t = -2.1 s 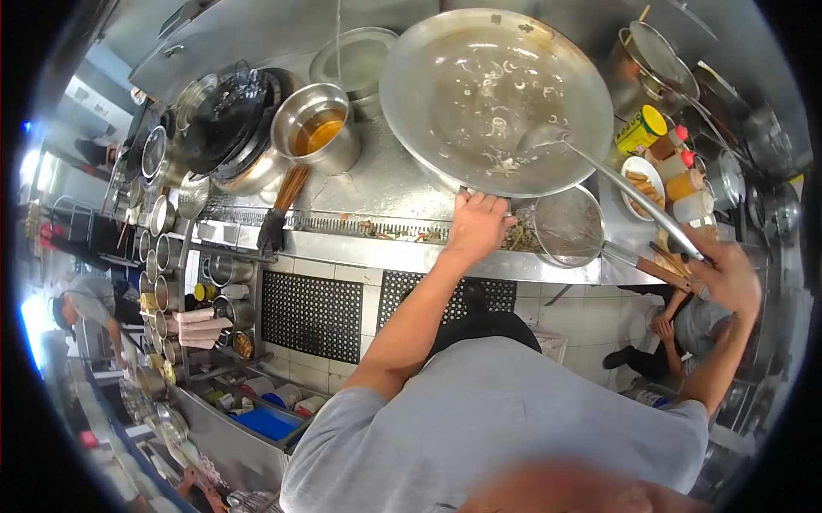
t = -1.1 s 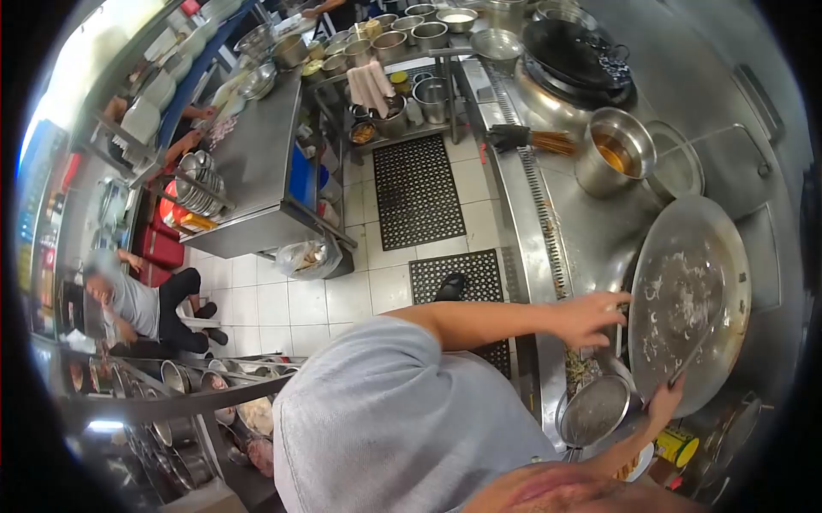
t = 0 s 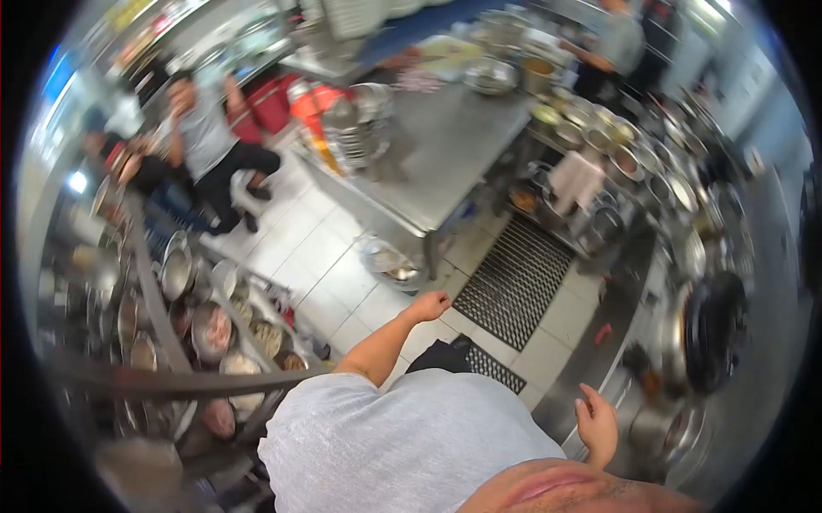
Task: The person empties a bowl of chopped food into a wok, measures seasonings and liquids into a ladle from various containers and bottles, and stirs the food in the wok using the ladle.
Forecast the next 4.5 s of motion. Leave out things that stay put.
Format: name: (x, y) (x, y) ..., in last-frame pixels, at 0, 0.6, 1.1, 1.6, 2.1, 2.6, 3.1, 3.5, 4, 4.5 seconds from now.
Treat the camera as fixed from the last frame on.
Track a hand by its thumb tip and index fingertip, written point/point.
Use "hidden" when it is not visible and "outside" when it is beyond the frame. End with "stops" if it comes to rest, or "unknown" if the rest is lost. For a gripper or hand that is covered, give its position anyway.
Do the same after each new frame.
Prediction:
left hand: (449, 301)/(445, 301) (386, 414)/(389, 418) (528, 407)/(534, 405) (528, 408)/(529, 407) (536, 420)/(536, 417) (564, 335)/(565, 329) (564, 347)/(565, 342) (552, 351)/(557, 344) (543, 402)/(544, 399) (506, 435)/(510, 431)
right hand: (580, 405)/(585, 388) (502, 248)/(491, 241) (490, 237)/(476, 235) (491, 283)/(488, 280) (500, 271)/(499, 269) (442, 253)/(435, 256) (432, 251)/(431, 253) (430, 251)/(431, 255) (428, 250)/(433, 251) (431, 247)/(436, 243)

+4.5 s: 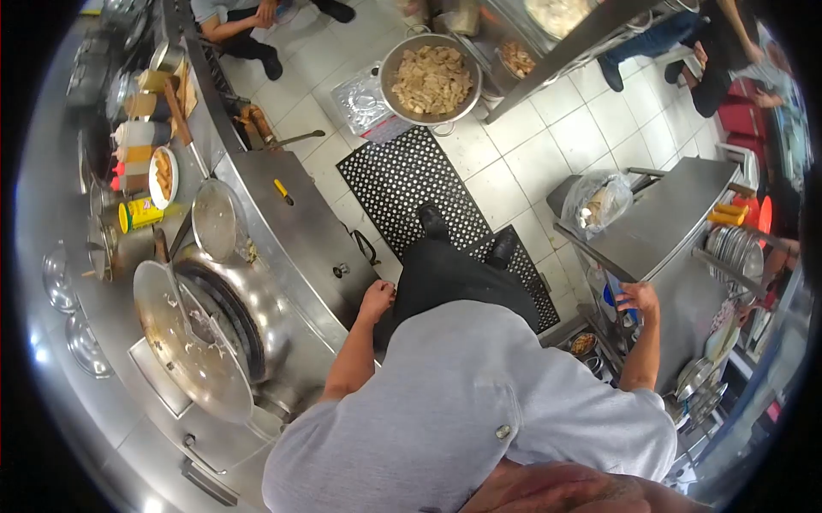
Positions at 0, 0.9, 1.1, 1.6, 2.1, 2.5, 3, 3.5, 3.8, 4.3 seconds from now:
steel colander bowl with handles: (430, 80) (430, 80) (430, 80) (430, 80) (430, 80) (430, 80) (428, 78) (342, 108) (256, 147) (210, 244)
left hand: (390, 285)/(393, 288) (408, 346)/(411, 349) (411, 349)/(417, 349) (418, 349)/(423, 350) (395, 335)/(404, 333) (390, 300)/(398, 303) (401, 105)/(401, 110) (326, 180)/(324, 175) (271, 225)/(268, 217) (265, 346)/(261, 326)
right hand: (624, 286)/(621, 288) (438, 104)/(445, 109) (433, 99)/(445, 107) (440, 103)/(444, 108) (346, 68)/(328, 69) (439, 117)/(444, 118) (475, 94)/(484, 93) (396, 96)/(393, 94) (319, 87)/(315, 81) (219, 96)/(206, 91)

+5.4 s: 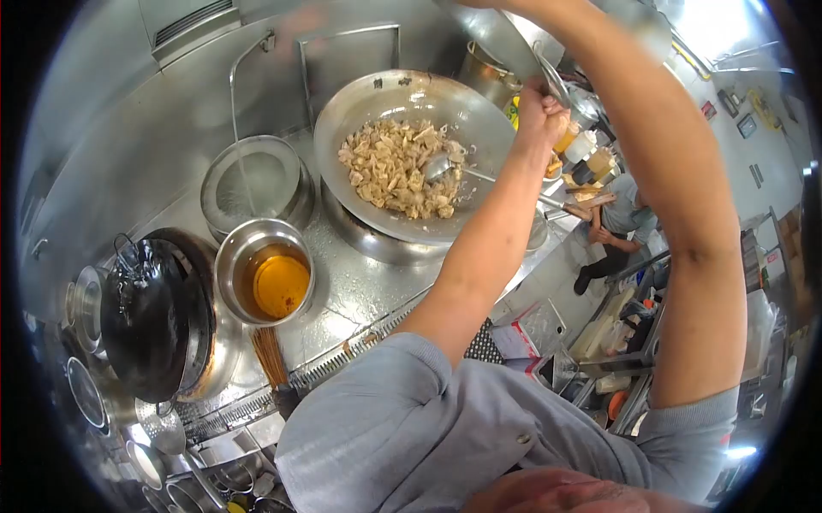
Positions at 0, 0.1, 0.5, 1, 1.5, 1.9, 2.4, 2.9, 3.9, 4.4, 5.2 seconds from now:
long steel ladle with wooden handle: (478, 176) (478, 176) (478, 176) (478, 176) (478, 176) (478, 176) (478, 176) (483, 177) (445, 122) (502, 162) (490, 170)
steel colander bowl with handles: (504, 46) (490, 28) (489, 9) (581, 127) (597, 356) (576, 373) (576, 365) stops
large steel wok: (414, 156) (414, 156) (414, 156) (414, 156) (414, 156) (414, 156) (414, 156) (414, 156) (424, 161) (424, 160) (427, 169)

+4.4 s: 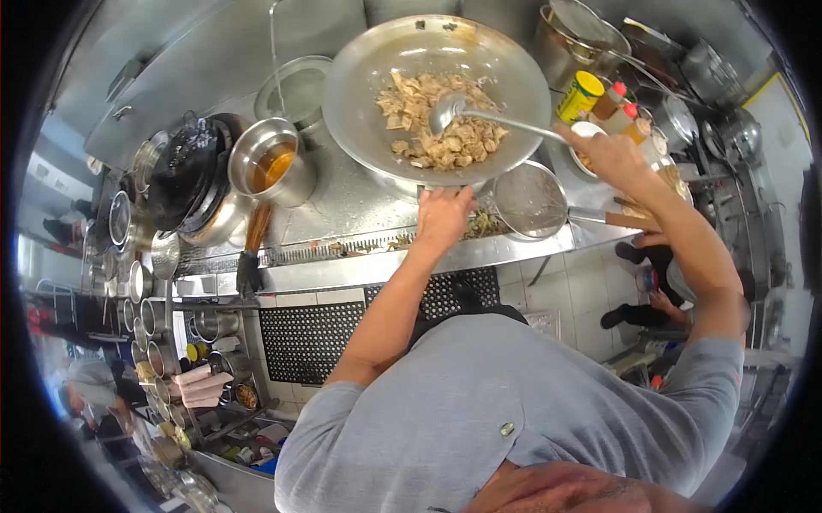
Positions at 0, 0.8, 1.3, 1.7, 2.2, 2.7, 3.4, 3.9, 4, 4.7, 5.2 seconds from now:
long steel ladle with wooden handle: (501, 121) (490, 127) (508, 145) (500, 147) (497, 151) (405, 128) (433, 156) (453, 174) (453, 166) (366, 395) (393, 421)
left hand: (473, 207)/(465, 202) (466, 208)/(461, 202) (467, 202)/(465, 202) (471, 202)/(470, 204) (469, 213)/(467, 193) (444, 158)/(442, 152) (473, 150)/(472, 153) (470, 165)/(478, 177) (469, 176)/(474, 186) (372, 414)/(372, 412) (383, 435)/(387, 432)
right hand: (601, 153)/(562, 126) (542, 185)/(533, 152) (525, 234)/(533, 216) (513, 240)/(518, 227) (518, 257)/(521, 246) (576, 193)/(576, 192) (631, 175)/(637, 174) (616, 152)/(611, 150) (578, 153)/(573, 161) (368, 347)/(366, 342) (311, 375)/(313, 370)

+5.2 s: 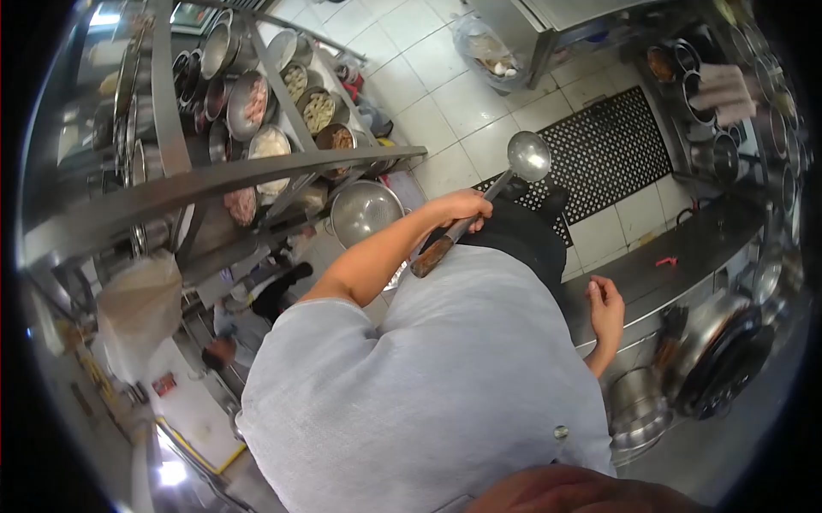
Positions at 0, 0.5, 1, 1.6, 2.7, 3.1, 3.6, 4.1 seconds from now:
long steel ladle with wooden handle: (485, 199) (494, 218) (575, 187) (588, 452) (463, 495) (475, 495) (480, 499) (481, 498)
squeeze bottle of dark sauce: (337, 427) (337, 427) (337, 427) (337, 427) (337, 427) (339, 429) (363, 487) (427, 499)
left hand: (489, 213)/(486, 214) (499, 237)/(495, 239) (569, 210)/(563, 208) (569, 443)/(572, 432) (461, 498)/(464, 489) (473, 498)/(475, 489) (478, 499)/(482, 489) (476, 498)/(475, 493)
right hand: (593, 284)/(593, 279) (646, 203)/(643, 199) (675, 256)/(681, 245) (461, 476)/(457, 485) (365, 449)/(345, 441) (347, 438)/(329, 430) (367, 495)/(355, 498) (440, 494)/(450, 503)

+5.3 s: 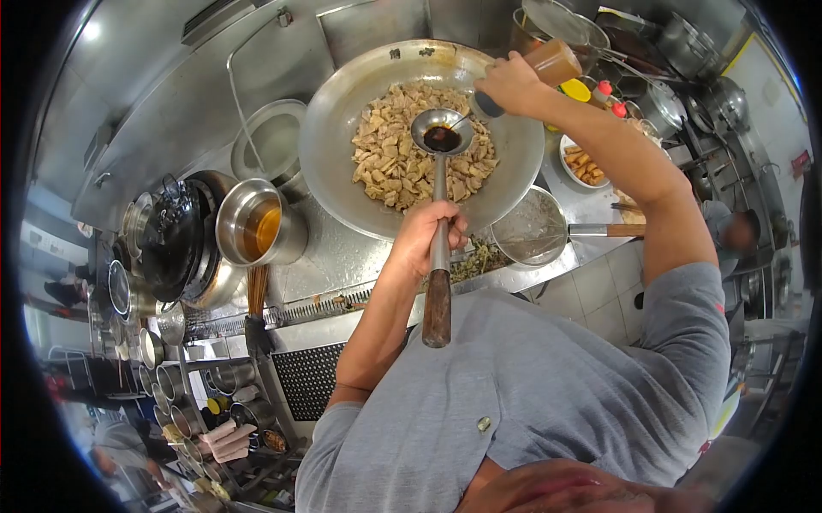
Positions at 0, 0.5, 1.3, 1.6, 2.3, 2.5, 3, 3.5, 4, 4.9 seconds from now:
long steel ladle with wooden handle: (441, 199) (440, 201) (439, 208) (439, 208) (439, 208) (438, 208) (435, 209) (406, 200) (400, 169) (475, 127)
squeeze bottle of dark sauce: (527, 80) (524, 79) (516, 91) (522, 88) (525, 84) (525, 84) (530, 92) (602, 131) (684, 183) (651, 171)
left hand: (451, 205)/(456, 214) (451, 207)/(456, 215) (450, 212)/(452, 216) (450, 211)/(451, 217) (450, 210)/(452, 217) (451, 209)/(450, 216) (448, 208)/(447, 214) (401, 207)/(403, 213) (404, 192)/(392, 179) (416, 147)/(412, 141)
right hand: (507, 102)/(490, 88) (494, 92)/(488, 88) (493, 112)/(481, 102) (495, 109)/(484, 101) (498, 102)/(487, 95) (494, 98)/(494, 97) (506, 108)/(495, 98) (570, 141)/(584, 100) (676, 171)/(694, 176) (512, 199)/(495, 183)

